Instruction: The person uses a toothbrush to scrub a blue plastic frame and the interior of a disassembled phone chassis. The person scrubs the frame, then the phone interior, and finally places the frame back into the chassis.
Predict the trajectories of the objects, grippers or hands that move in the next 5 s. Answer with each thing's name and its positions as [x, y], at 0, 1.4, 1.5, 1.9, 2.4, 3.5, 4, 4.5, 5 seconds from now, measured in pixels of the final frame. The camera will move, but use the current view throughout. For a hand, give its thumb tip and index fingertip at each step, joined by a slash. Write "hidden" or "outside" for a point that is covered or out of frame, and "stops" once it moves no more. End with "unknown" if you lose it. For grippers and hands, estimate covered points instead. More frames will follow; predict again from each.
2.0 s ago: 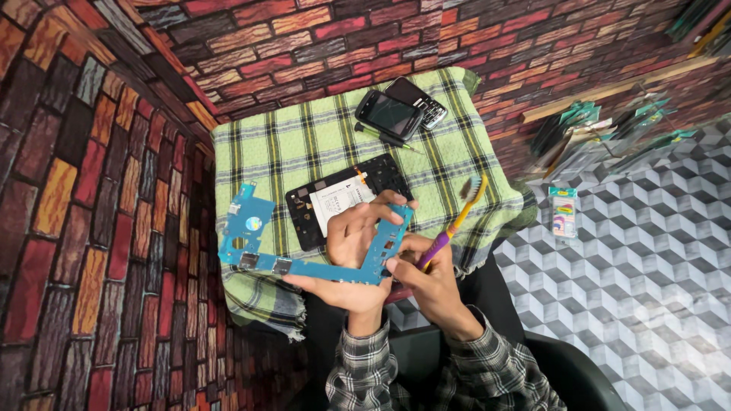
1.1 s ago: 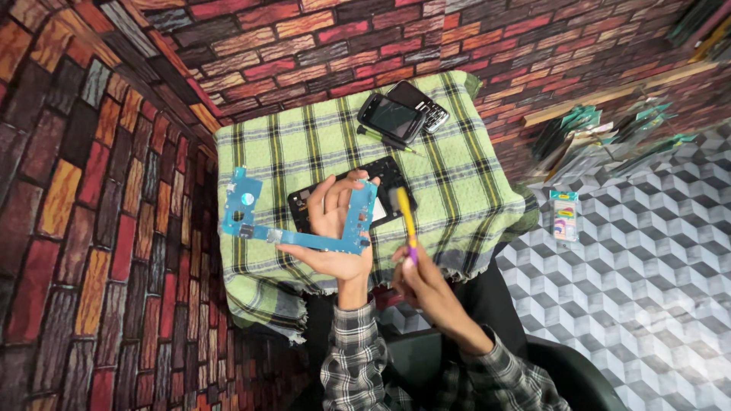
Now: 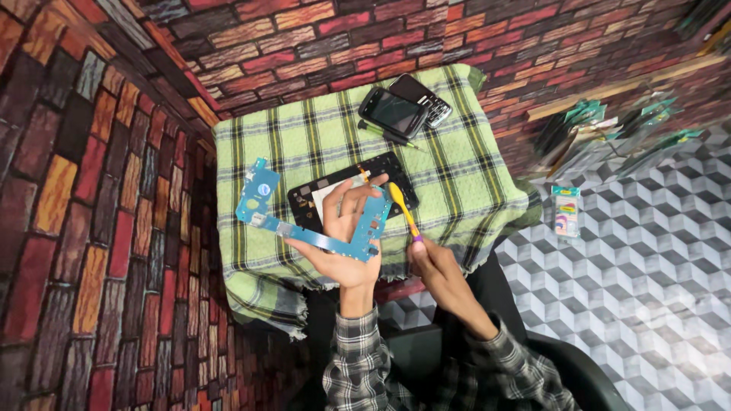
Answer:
blue L-shaped circuit board: [308, 236] [364, 207] [365, 206] [391, 219] [379, 221] [371, 221] [358, 202] [374, 166] [389, 161]
yellow and purple toothbrush: [416, 234] [414, 249] [416, 248] [440, 217] [449, 223] [478, 195] [458, 227] [404, 301] [397, 302]
left hand: [283, 241]/[349, 179] [337, 199]/[375, 163] [341, 202]/[377, 164] [401, 234]/[414, 197] [385, 232]/[396, 190] [377, 237]/[383, 190] [353, 196]/[351, 155] [344, 190]/[383, 146] [357, 217]/[397, 162]
right hand: [414, 247]/[416, 269] [421, 260]/[435, 261] [425, 259]/[438, 256] [455, 238]/[450, 220] [459, 234]/[455, 214] [476, 206]/[468, 200] [424, 245]/[443, 256] [406, 248]/[404, 231] [395, 255]/[393, 230]

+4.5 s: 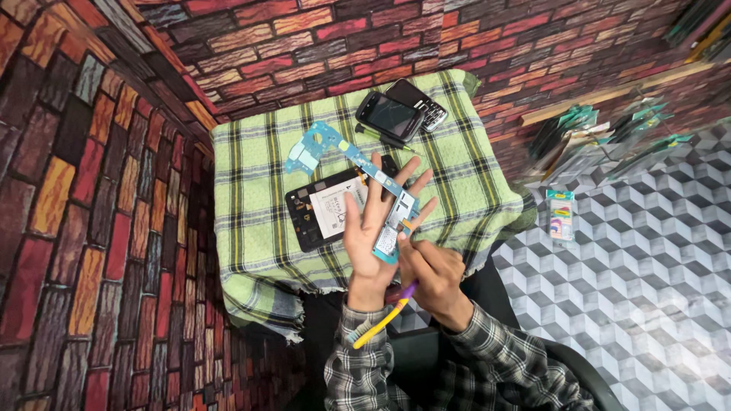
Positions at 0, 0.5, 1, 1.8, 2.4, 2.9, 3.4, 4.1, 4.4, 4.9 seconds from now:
blue L-shaped circuit board: [371, 169] [385, 165] [365, 159] [366, 164] [381, 176] [383, 177] [380, 175] [377, 171] [361, 169] [379, 178]
yellow and purple toothbrush: [401, 304] [394, 305] [382, 273] [423, 259] [415, 227] [406, 238] [413, 248] [397, 268] [454, 224] [457, 207]
left hand: [341, 193]/[379, 150] [354, 219]/[394, 165] [320, 225]/[379, 159] [341, 215]/[376, 159] [365, 231]/[385, 168] [369, 231]/[390, 174] [360, 227]/[386, 168] [350, 228]/[382, 167] [327, 224]/[375, 165] [336, 239]/[393, 181]
right hand: [402, 251]/[401, 234] [391, 258]/[390, 233] [391, 273]/[382, 229] [420, 272]/[410, 253] [394, 223]/[401, 214] [402, 234]/[401, 218] [407, 239]/[400, 222] [387, 244]/[386, 225] [401, 225]/[412, 218] [406, 237]/[416, 187]

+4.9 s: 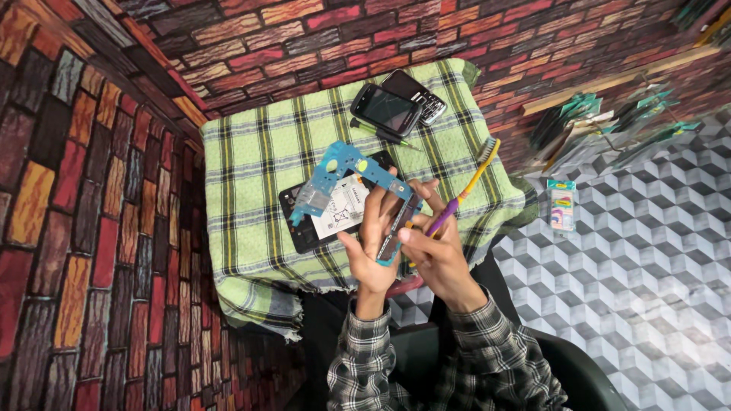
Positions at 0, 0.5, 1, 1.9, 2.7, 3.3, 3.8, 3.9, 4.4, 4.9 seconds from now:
blue L-shaped circuit board: [377, 174] [394, 188] [375, 193] [324, 152] [343, 156] [350, 159] [361, 157] [364, 157] [362, 154] [359, 148]
yellow and purple toothbrush: [457, 202] [466, 206] [473, 230] [395, 251] [408, 236] [400, 255] [430, 232] [417, 243] [432, 228] [408, 248]
left hand: [334, 237]/[391, 176] [347, 247]/[404, 191] [332, 251]/[395, 191] [294, 205]/[340, 148] [297, 208]/[362, 159] [297, 206]/[372, 166] [305, 203]/[376, 165] [307, 200]/[380, 161] [310, 199]/[382, 161] [308, 193]/[379, 155]
right hand: [405, 234]/[415, 181] [408, 239]/[412, 185] [408, 249]/[416, 209] [397, 261]/[395, 255] [414, 244]/[406, 235] [406, 259]/[400, 252] [430, 242]/[423, 230] [424, 249]/[415, 233] [433, 233]/[425, 224] [413, 252]/[403, 239]

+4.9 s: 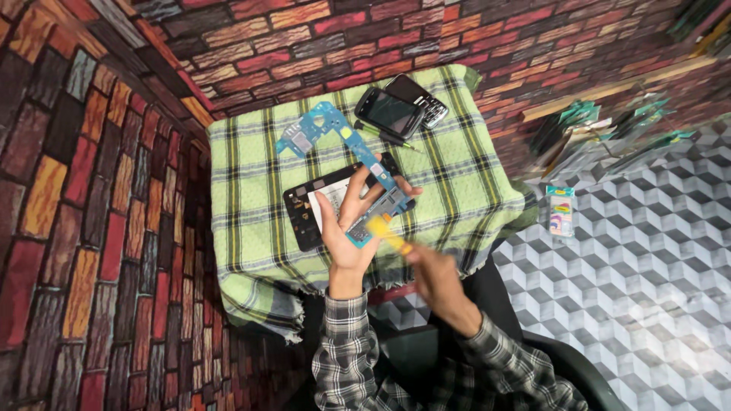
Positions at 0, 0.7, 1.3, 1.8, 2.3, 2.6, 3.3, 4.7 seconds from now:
blue L-shaped circuit board: [361, 151] [363, 150] [375, 151] [384, 157] [411, 164] [411, 160] [407, 173] [400, 178]
yellow and purple toothbrush: [408, 250] [427, 230] [429, 226] [432, 208] [438, 180] [431, 171] [420, 179] [411, 223]
left hand: [310, 194]/[381, 158] [323, 195]/[381, 158] [356, 201]/[386, 163] [362, 206]/[394, 172] [383, 194]/[405, 175] [353, 177]/[401, 173] [320, 184]/[364, 152] [292, 175]/[339, 171]
right hand: [413, 254]/[403, 241] [428, 233]/[422, 226] [431, 232]/[425, 225] [435, 214]/[432, 209] [419, 199]/[430, 193] [411, 193]/[415, 182] [387, 186]/[394, 194] [414, 228]/[417, 233]

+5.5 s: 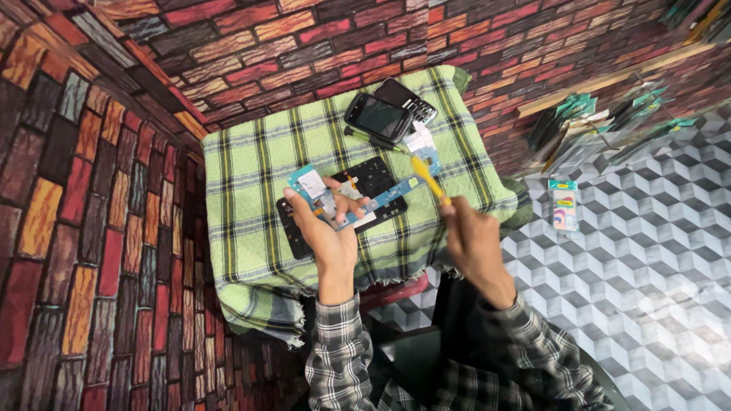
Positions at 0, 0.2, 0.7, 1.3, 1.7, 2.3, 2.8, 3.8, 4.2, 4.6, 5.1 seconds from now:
blue L-shaped circuit board: [391, 194] [394, 201] [386, 207] [336, 189] [300, 177] [272, 183] [264, 184] [277, 189] [315, 231] [315, 235] [340, 233]
yellow and purple toothbrush: [445, 201] [453, 195] [465, 190] [471, 169] [440, 151] [433, 170] [433, 170] [433, 170] [433, 170] [417, 169] [433, 179]
black opened phone chassis with white battery: [340, 208] [340, 208] [340, 208] [340, 208] [340, 208] [340, 208] [344, 207] [304, 158] stops
left hand: [283, 193]/[332, 187] [288, 194]/[342, 190] [280, 201]/[332, 195] [225, 227]/[277, 197] [209, 208]/[245, 184] [186, 221]/[216, 193] [187, 233]/[209, 206] [192, 231]/[219, 207] [237, 209]/[248, 193] [260, 213]/[236, 197] [306, 209]/[285, 195]
right hand: [448, 204]/[450, 209] [455, 199]/[453, 207] [465, 196]/[462, 203] [481, 191]/[477, 166] [458, 168]/[451, 144] [390, 207]/[388, 172] [365, 240]/[324, 184] [306, 189]/[280, 126] [361, 179]/[343, 152] [433, 192]/[424, 170] [461, 196]/[443, 178]

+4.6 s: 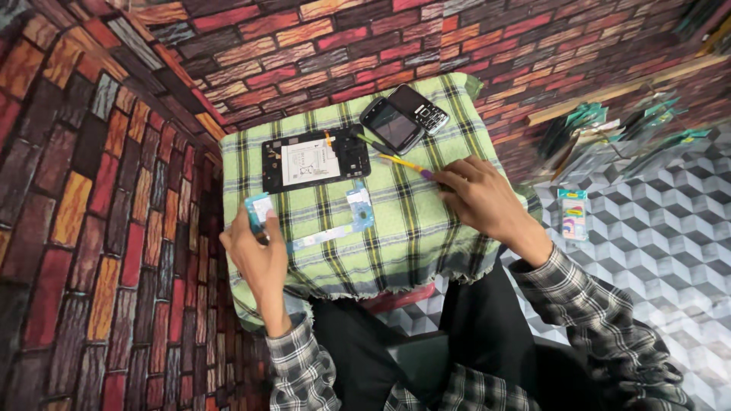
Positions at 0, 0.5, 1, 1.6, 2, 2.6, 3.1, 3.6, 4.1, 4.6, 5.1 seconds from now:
blue L-shaped circuit board: [324, 236] [349, 235] [356, 240] [365, 245] [362, 245] [361, 247] [361, 247] [362, 248] stops
yellow and purple toothbrush: [427, 174] [443, 183] [415, 217] [404, 227] [401, 229] [407, 229] [400, 232] [420, 240] [442, 238] [459, 223] [462, 205]
left hand: [271, 214]/[249, 197] [317, 211]/[296, 196] [318, 246]/[299, 215] [338, 253]/[315, 217] [337, 256]/[313, 211] stops
right hand: [442, 197]/[434, 175] [470, 201]/[453, 183] [441, 220]/[425, 208] [447, 233]/[406, 225] [453, 242]/[405, 230] [456, 245]/[411, 229] [440, 240]/[400, 229] [462, 250]/[430, 240] [489, 251]/[444, 238] [507, 249]/[463, 226] [504, 239]/[465, 211]

